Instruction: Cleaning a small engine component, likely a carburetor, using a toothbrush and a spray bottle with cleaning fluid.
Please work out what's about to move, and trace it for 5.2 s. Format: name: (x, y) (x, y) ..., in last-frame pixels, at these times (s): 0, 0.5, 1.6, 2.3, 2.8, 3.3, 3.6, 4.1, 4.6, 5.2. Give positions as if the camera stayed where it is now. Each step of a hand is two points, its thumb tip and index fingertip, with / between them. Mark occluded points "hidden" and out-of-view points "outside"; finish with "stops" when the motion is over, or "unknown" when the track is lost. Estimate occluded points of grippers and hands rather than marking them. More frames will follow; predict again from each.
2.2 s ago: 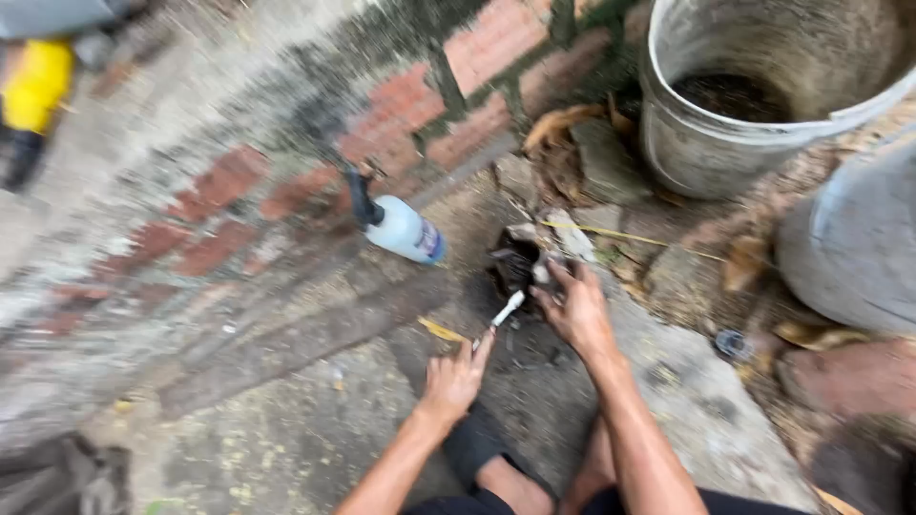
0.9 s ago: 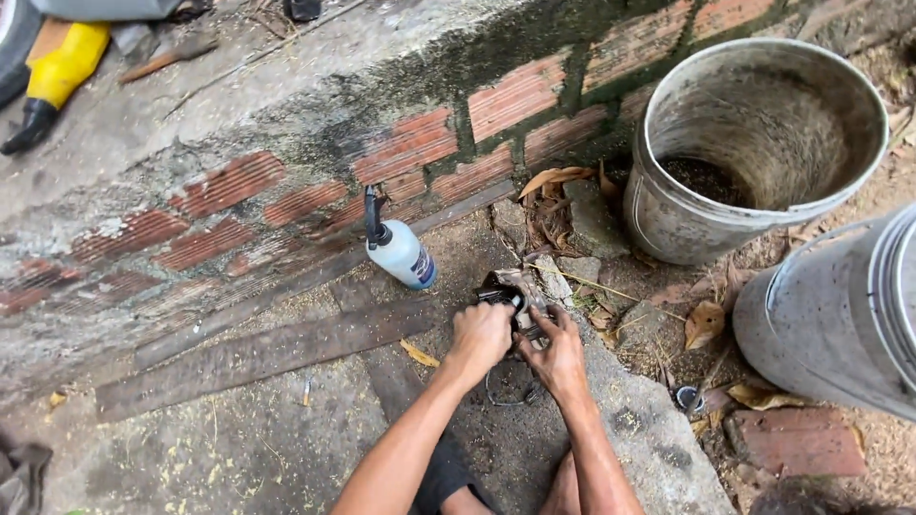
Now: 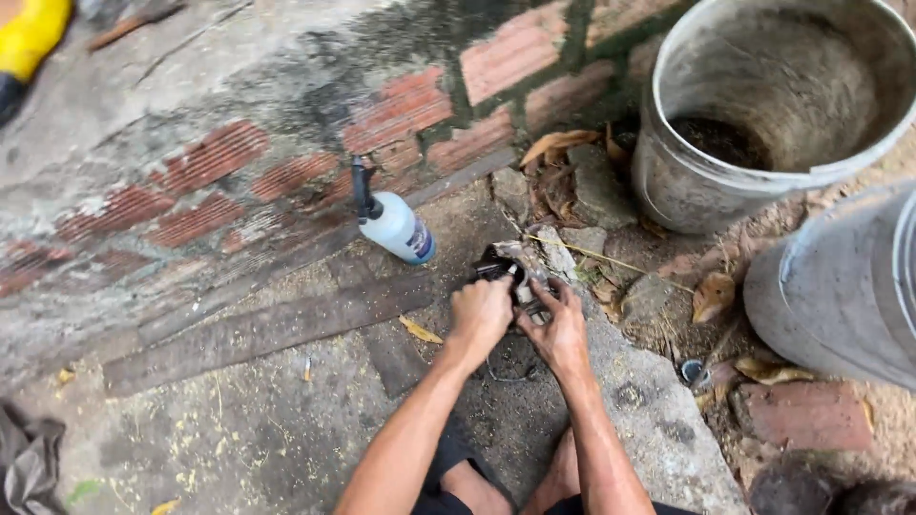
white toothbrush with red grip: (507, 280) (505, 308) hidden hidden (503, 308) (502, 286) (488, 291) (490, 320) (478, 279) (482, 292)
left hand: (513, 312)/(513, 295) (496, 338)/(504, 323) unknown
right hand: (519, 315)/(533, 283) (523, 312)/(537, 282) (516, 285)/(531, 265) unknown

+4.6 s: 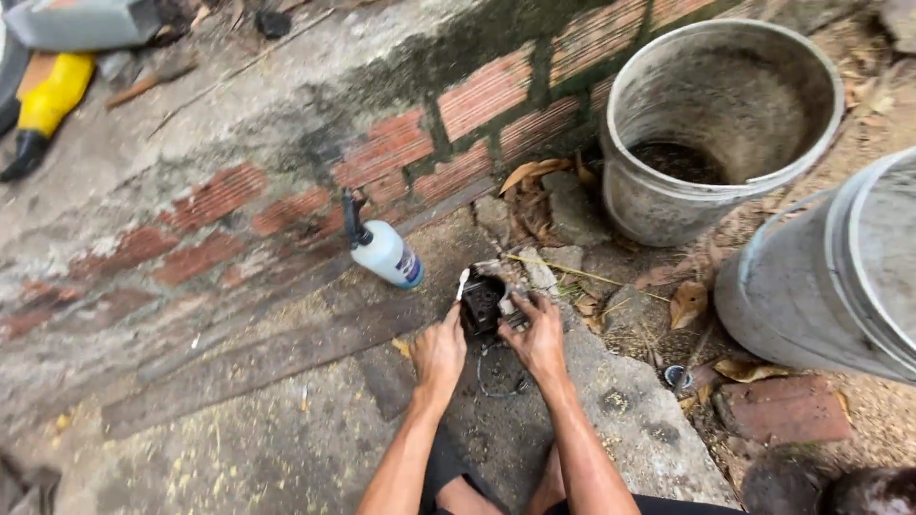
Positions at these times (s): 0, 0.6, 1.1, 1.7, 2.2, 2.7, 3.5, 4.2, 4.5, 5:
white toothbrush with red grip: (459, 293) (463, 305) (496, 339) (471, 330) (466, 319) (471, 331) (474, 343) (464, 351) (462, 329) (448, 320)
left hand: (458, 327)/(456, 307) (471, 331)/(465, 319) (497, 371)/(493, 356) (477, 360)/(470, 336) (474, 350)/(468, 329) (480, 364)/(471, 339) (473, 377)/(473, 354) (435, 372)/(452, 362) (447, 342)/(463, 335) (429, 333)/(450, 330)
right hand: (500, 324)/(517, 293) (501, 317)/(523, 293) (503, 311)/(524, 287) (493, 312)/(515, 288) (494, 316)/(518, 289) (494, 314)/(518, 288) (500, 309)/(513, 285) stops

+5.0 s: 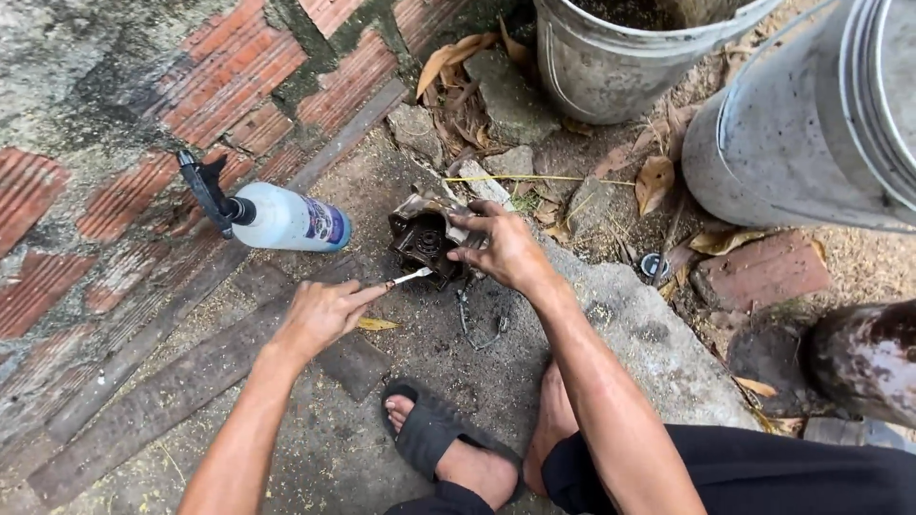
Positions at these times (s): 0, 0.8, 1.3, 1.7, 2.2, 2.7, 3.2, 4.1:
white toothbrush with red grip: (394, 282) (409, 294) (393, 301) (417, 304) (378, 303) (444, 305) (472, 300) (450, 288)
greasy metal engine part with wire: (428, 240) (427, 240) (434, 231) (460, 218) (467, 255) (449, 267) (454, 266) (456, 258)
left hand: (375, 303)/(399, 292) (382, 308)/(410, 293) (382, 334)/(393, 313) (419, 348)/(420, 323) (387, 335)/(387, 316) (461, 330)/(451, 311) (500, 314)/(472, 297) (486, 307)/(459, 291)
right hand: (448, 259)/(448, 225) (449, 257)/(448, 221) (451, 247)/(457, 212) (481, 227)/(496, 211) (485, 264)/(505, 255) (449, 283)/(462, 229) (447, 280)/(446, 250) (455, 272)/(452, 256)

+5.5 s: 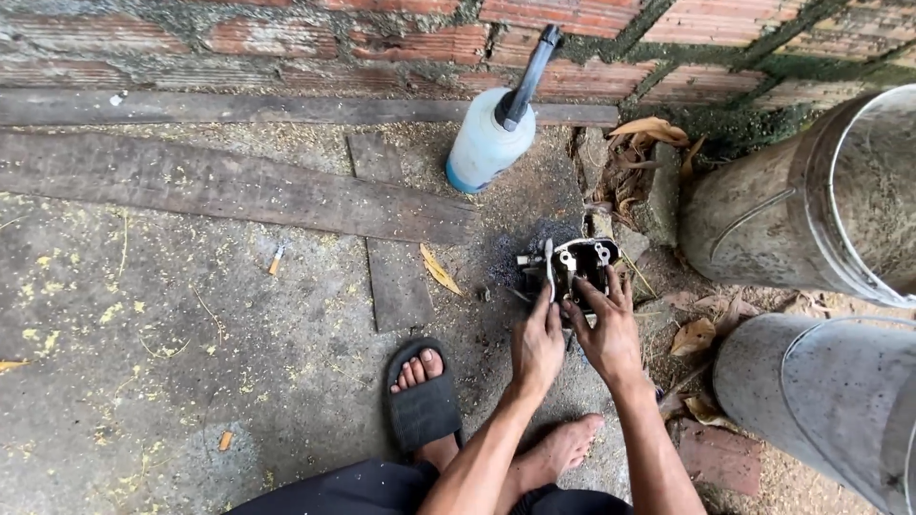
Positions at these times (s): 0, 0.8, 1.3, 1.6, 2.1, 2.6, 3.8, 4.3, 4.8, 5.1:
white toothbrush with red grip: (551, 279) (551, 320) (556, 288) (557, 282) (569, 279) (606, 303) (613, 283) (612, 297) (631, 310) (628, 304)
spray bottle with black trigger: (492, 136) (492, 136) (492, 136) (492, 136) (492, 136) (492, 136) (492, 136) (504, 132) (513, 211) (486, 361)
left hand: (552, 317)/(551, 296) (554, 358)/(557, 331) (541, 332)/(554, 310) (540, 322)/(549, 301) (550, 325)/(561, 300) (600, 338)/(599, 314) (622, 338)/(605, 297) (551, 126)/(486, 62) (609, 215)/(668, 131) (587, 342)/(593, 298)
right hand: (562, 304)/(573, 283) (560, 308)/(569, 280) (559, 305)/(571, 283) (564, 302)/(577, 279) (566, 302)/(575, 287) (595, 296)/(596, 284) (618, 306)/(606, 310) (618, 312)/(618, 321) (646, 320)/(640, 317) (635, 315)/(631, 312)

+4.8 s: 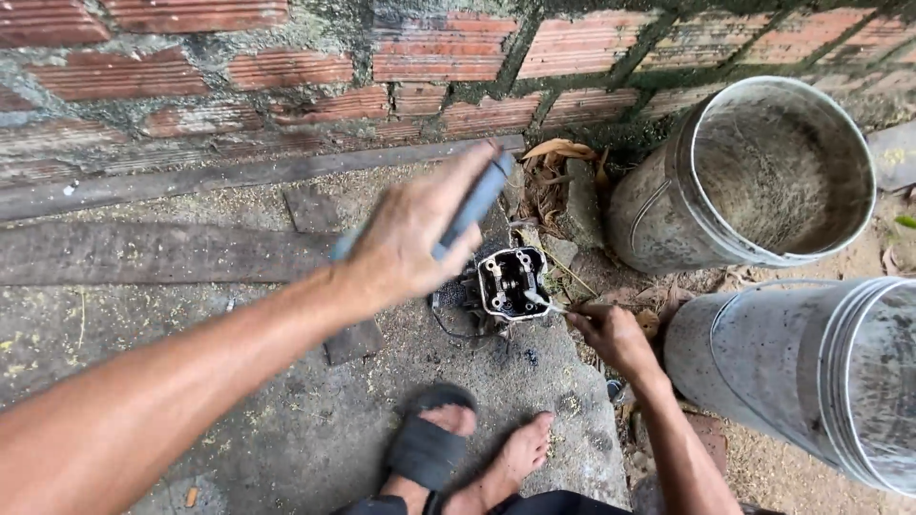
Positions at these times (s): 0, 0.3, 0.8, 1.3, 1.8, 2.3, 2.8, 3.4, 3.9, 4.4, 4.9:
white toothbrush with red grip: (555, 309) (552, 304) (547, 292) (542, 278) (545, 262) (538, 260) (531, 258) (528, 286) (527, 290) (537, 261) (529, 243)
spray bottle with black trigger: (408, 236) (425, 378) (456, 379) (458, 385) (451, 367) (436, 367) (441, 371) (447, 383) (442, 367) (429, 348) (381, 351)
left hand: (471, 225)/(493, 152) (501, 341)/(504, 302) (515, 316)/(506, 303) (514, 313)/(504, 300) (506, 298)/(495, 283) (500, 299)/(489, 284) (505, 306)/(501, 292) (508, 318)/(502, 298) (505, 302)/(498, 292) (497, 293)/(488, 277) (452, 276)/(442, 248)
right hand: (567, 316)/(565, 314) (558, 313)/(557, 312) (557, 301)/(557, 299) (560, 291)/(559, 290) (559, 262)/(562, 271) (547, 248)/(548, 254) (552, 259)/(553, 267) (535, 300)/(545, 291) (524, 301)/(533, 301) (534, 280)/(536, 277) (539, 235)/(542, 235)

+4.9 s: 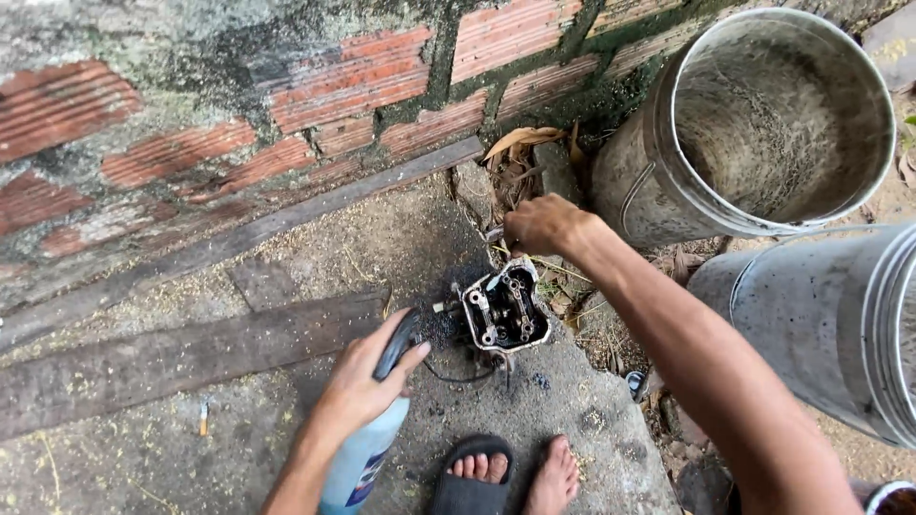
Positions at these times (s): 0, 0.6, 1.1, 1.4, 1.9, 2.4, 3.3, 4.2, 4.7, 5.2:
white toothbrush with red grip: (507, 265) (501, 211) (415, 332) (378, 326) (391, 339) (431, 383) (430, 343) (453, 338) (471, 343) (461, 342)
greasy metal engine part with wire: (504, 309) (504, 309) (504, 309) (499, 309) (491, 303) (479, 331) (480, 324) stops
spray bottle with black trigger: (368, 432) (305, 224) stops
left hand: (422, 348)/(406, 307) (301, 180)/(238, 134) (404, 371)/(403, 345) (366, 363)/(368, 344) (379, 372)/(385, 358) (408, 414)/(410, 389) (378, 378)/(415, 353) (433, 349)/(442, 342) (449, 340)/(441, 348) (427, 351)/(447, 337)
right hand: (516, 254)/(519, 251) (531, 207)/(532, 225) (424, 367)/(420, 353) (473, 332)/(537, 303) (468, 330)/(514, 299) (502, 350)/(465, 315) (465, 374)/(486, 306) stops

